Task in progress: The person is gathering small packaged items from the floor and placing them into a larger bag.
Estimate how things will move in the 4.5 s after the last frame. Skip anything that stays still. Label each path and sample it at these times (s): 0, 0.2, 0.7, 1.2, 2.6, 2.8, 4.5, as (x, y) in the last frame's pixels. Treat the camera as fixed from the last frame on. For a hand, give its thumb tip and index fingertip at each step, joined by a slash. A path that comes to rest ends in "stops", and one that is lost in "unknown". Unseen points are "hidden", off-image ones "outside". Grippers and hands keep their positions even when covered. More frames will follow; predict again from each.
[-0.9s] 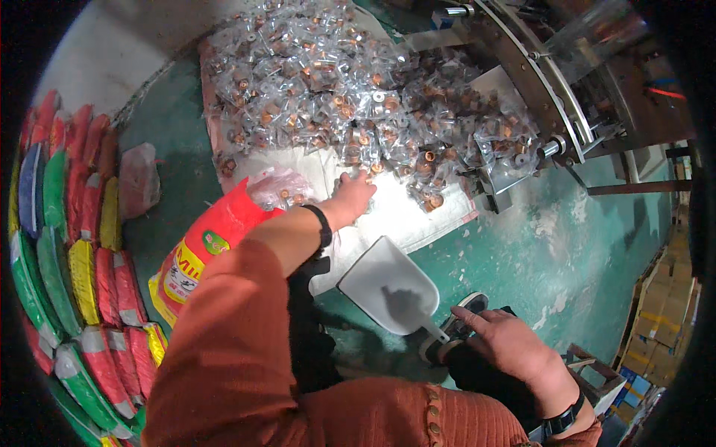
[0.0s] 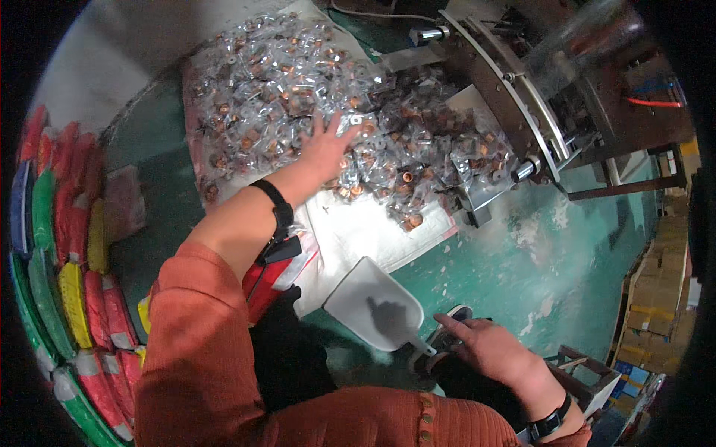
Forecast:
handful of plastic-wrapped metal fittings: (328, 154) (326, 147) (325, 179) (262, 235) hidden hidden hidden
handful of plastic-wrapped metal fittings: hidden hidden hidden (317, 189) (310, 223) (261, 221) (266, 227)
left hand: (332, 166)/(355, 128) (334, 164)/(359, 118) (326, 183)/(347, 164) (258, 264)/(262, 260) (304, 225)/(323, 199) (255, 242)/(266, 227) (331, 245)/(370, 232)
right hand: (459, 350)/(444, 315) (480, 341)/(468, 304) (470, 328)/(451, 295) (464, 353)/(445, 321) (457, 348)/(438, 316) (463, 360)/(443, 330) (461, 356)/(443, 323)

